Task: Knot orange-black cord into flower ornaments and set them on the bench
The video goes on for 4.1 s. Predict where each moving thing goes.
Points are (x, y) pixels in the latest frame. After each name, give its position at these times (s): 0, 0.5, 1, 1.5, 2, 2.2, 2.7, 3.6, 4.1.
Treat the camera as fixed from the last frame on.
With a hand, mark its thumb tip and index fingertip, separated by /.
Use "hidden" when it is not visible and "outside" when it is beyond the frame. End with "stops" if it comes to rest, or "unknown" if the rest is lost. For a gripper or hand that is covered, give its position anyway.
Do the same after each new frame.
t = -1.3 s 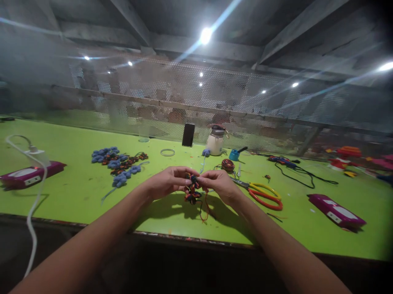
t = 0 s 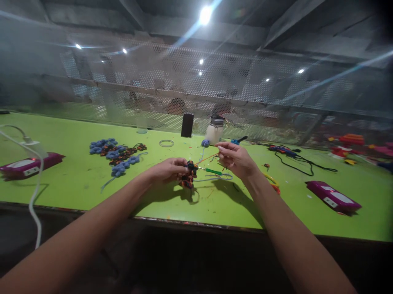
orange-black flower chain with loop: (188, 175) (186, 175) (179, 172) (179, 169) (184, 177) (182, 177) (183, 179) (180, 179) (185, 181)
left hand: (192, 172)/(192, 168) (192, 167)/(192, 168) (188, 164)/(194, 159) (188, 160)/(190, 147) (189, 164)/(193, 151) (189, 164)/(192, 151) (188, 163)/(193, 151) (194, 168)/(200, 162) (192, 162)/(197, 174)
right hand: (219, 149)/(217, 146) (214, 155)/(212, 153) (204, 163)/(201, 167) (190, 171)/(187, 171) (194, 167)/(196, 173) (192, 168)/(196, 175) (198, 162)/(195, 168) (207, 151)/(207, 156) (208, 153)/(208, 159)

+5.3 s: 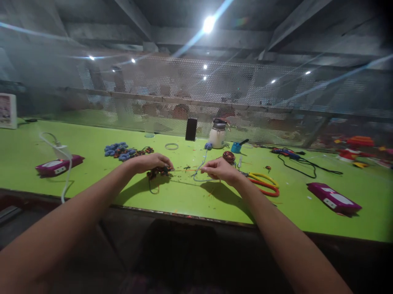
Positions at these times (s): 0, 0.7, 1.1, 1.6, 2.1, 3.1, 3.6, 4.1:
single orange-black cord flower: (149, 150) (149, 150) (149, 150) (149, 150) (149, 150) (149, 150) (149, 150) (156, 144)
left hand: (169, 168)/(173, 170) (168, 147)/(171, 146) (200, 170)/(200, 178) (201, 179)/(202, 185) (197, 172)/(200, 177) unknown
right hand: (202, 170)/(202, 174) (191, 185)/(193, 190) (198, 183)/(197, 188) (202, 180)/(204, 185) (219, 155)/(219, 155) unknown

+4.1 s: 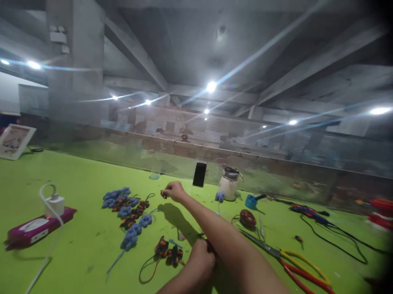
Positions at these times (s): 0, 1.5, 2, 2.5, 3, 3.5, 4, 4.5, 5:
single orange-black cord flower: (165, 194) (226, 248) (224, 247) (226, 248) (223, 245) (222, 246) (228, 258) (220, 268) (214, 266)
left hand: (219, 255)/(221, 257) (215, 233)/(211, 234) (216, 234)/(213, 237) (219, 236)/(216, 242) (217, 237)/(213, 236) (217, 235)/(214, 235) (205, 216)/(209, 225) (222, 260)/(222, 264) outside
right hand: (162, 190)/(163, 188) (223, 248)/(219, 221) (222, 248)/(219, 222) (220, 248)/(217, 225) (230, 233)/(224, 220) (221, 242)/(219, 238) (226, 246)/(223, 241) (219, 272)/(216, 268) (216, 270)/(212, 271)

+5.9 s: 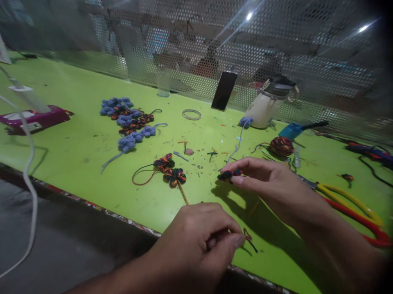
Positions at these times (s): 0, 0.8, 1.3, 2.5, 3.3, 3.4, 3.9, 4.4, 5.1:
single orange-black cord flower: (229, 175) (243, 188) (233, 187) (236, 197) (240, 196) (241, 201) (235, 198) (240, 204) (231, 187)
left hand: (238, 237)/(245, 247) (214, 164)/(212, 162) (235, 181)/(234, 183) (239, 197)/(238, 190) (245, 206)/(232, 194) (248, 211)/(234, 200) (243, 207)/(237, 202) (249, 210)/(241, 207) (241, 197)/(230, 188)
right hand: (233, 180)/(227, 173) (253, 200)/(244, 176) (243, 193)/(234, 175) (246, 198)/(240, 192) (247, 175)/(242, 172) (244, 176)/(239, 174) (237, 182)/(233, 180) (250, 164)/(245, 165) (250, 166)/(249, 167)

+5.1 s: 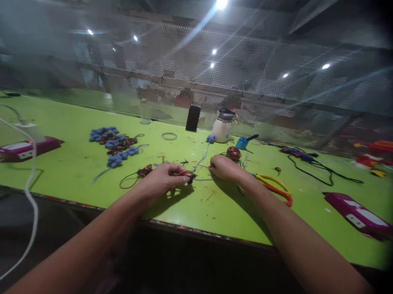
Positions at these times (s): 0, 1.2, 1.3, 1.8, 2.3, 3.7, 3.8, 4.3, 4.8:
single orange-black cord flower: (189, 176) (192, 188) (192, 189) (193, 188) (191, 188) (190, 180) (189, 180) (189, 176) (188, 173)
green-handled crochet hook: (211, 167) (213, 176) (212, 176) (208, 178) (207, 179) hidden hidden hidden hidden
left hand: (193, 180)/(190, 178) (189, 187)/(192, 188) (190, 187)/(191, 188) (188, 188)/(191, 186) (189, 189)/(192, 172) (182, 184)/(184, 171) (182, 183)/(184, 169) (186, 176)/(183, 174) (187, 175)/(185, 173)
right hand: (212, 169)/(212, 170) (205, 183)/(205, 185) (205, 185)/(205, 185) (202, 187)/(201, 186) (202, 187)/(201, 188) (199, 185)/(200, 186) (198, 184)/(199, 186) (195, 180)/(196, 181) (193, 180)/(196, 182)

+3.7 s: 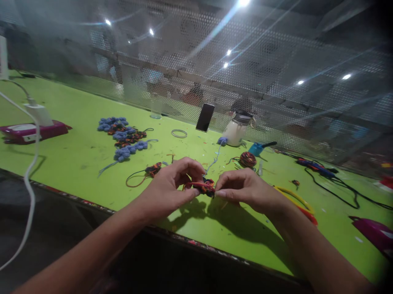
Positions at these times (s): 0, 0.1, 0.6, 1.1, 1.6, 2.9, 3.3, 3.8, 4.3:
single orange-black cord flower: (208, 188) (207, 187) (206, 182) (205, 179) (204, 178) (206, 174) (206, 178) (202, 183) (198, 188)
green-handled crochet hook: hidden hidden hidden hidden hidden (228, 184) (228, 182) (225, 184) (219, 186)
left hand: (199, 191)/(203, 177) (199, 190)/(203, 175) (205, 183)/(199, 179) (206, 182)/(202, 178) (205, 181)/(200, 178) (203, 178)/(202, 175) (199, 184)/(199, 174) (186, 159)/(188, 166) (189, 154)/(189, 166)
right hand: (218, 195)/(217, 195) (218, 194)/(216, 195) (214, 189)/(213, 189) (211, 188)/(213, 189) (210, 187)/(212, 189) (211, 183)/(210, 183) (215, 179)/(210, 178) (210, 184)/(207, 186) (205, 186)/(203, 189)

